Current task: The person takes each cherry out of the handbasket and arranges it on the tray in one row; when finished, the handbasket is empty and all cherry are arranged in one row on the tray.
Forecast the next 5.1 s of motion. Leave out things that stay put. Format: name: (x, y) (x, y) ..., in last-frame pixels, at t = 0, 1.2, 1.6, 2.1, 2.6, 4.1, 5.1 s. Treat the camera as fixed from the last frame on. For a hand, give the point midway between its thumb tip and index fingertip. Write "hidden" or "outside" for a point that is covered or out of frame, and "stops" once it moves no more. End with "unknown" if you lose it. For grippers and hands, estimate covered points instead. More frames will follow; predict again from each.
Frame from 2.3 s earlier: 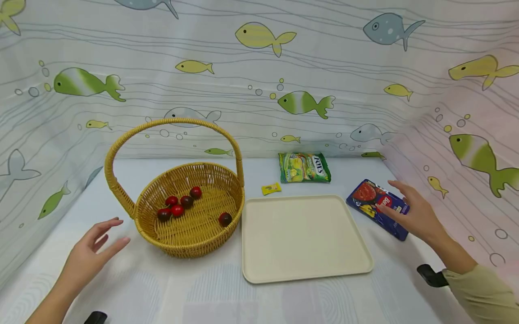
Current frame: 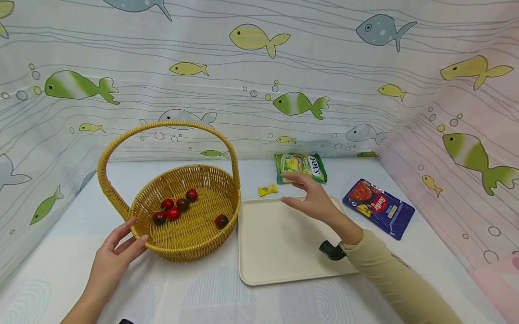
dark red cherry: (191, 194) (191, 194) (191, 194) (191, 194) (191, 194) (187, 199) (207, 214)
right hand: (277, 188) (214, 193) (196, 194) (178, 188) (172, 186) (181, 200) (201, 217)

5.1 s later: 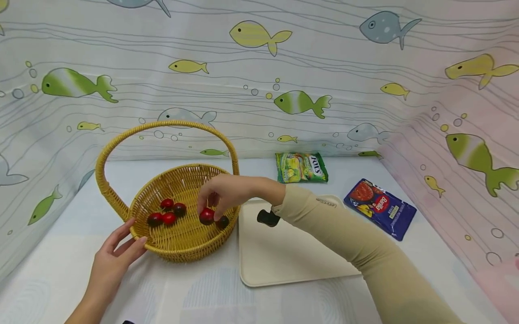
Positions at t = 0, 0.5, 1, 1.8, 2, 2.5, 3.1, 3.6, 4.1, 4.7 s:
dark red cherry: (207, 216) (237, 218) (258, 226) (261, 234) stops
right hand: (201, 218) (232, 221) (253, 228) (255, 235) (256, 236) (256, 230) (237, 214) (216, 208) (202, 201) (176, 199)

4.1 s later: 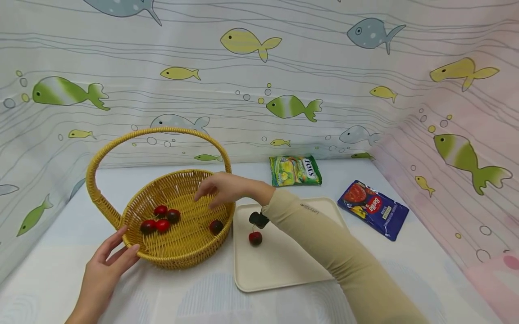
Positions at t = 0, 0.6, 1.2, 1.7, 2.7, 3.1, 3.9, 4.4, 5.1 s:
blackish red cherry: (173, 216) (173, 216) (173, 216) (176, 217) (180, 212) (205, 222) (245, 231) (265, 233) (269, 237)
right hand: (195, 206) (169, 204) (163, 210) (166, 219) (172, 215) (197, 226) (239, 237) (259, 238) (263, 241)

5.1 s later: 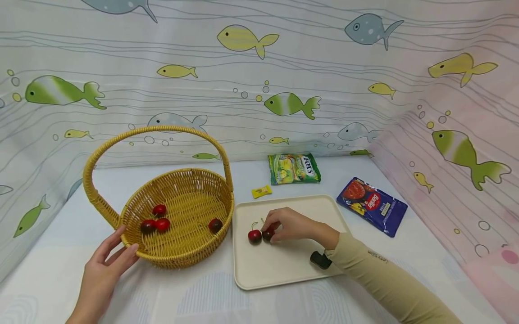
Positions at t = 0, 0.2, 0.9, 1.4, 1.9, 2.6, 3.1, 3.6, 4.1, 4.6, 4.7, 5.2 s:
right hand: (262, 239) (262, 239) (256, 229) (237, 222) (212, 217) (179, 212) (163, 210) (157, 207) (158, 211) (155, 214) (155, 214) (155, 220)

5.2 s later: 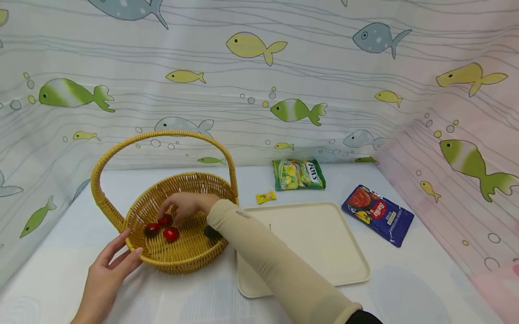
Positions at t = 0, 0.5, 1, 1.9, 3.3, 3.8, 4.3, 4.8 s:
red cherry: (165, 220) (169, 217) (187, 207) (243, 224) (290, 240) (288, 241) (292, 242) (292, 242)
right hand: (160, 223) (161, 222) (178, 210) (236, 229) (282, 245) (282, 244) (278, 230) (258, 221)

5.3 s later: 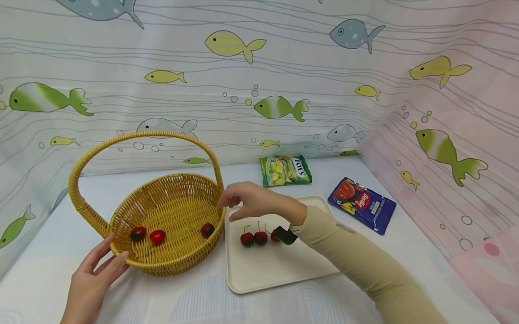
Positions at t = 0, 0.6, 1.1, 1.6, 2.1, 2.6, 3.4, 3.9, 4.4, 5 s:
bright red cherry: (157, 237) (157, 237) (157, 237) (157, 237) (157, 236) (159, 233) (188, 220) (234, 218) (268, 222) (292, 228)
right hand: (219, 216) (187, 214) (156, 217) (145, 223) (151, 236) (150, 235) (180, 226) (223, 224) (257, 229) (285, 232)

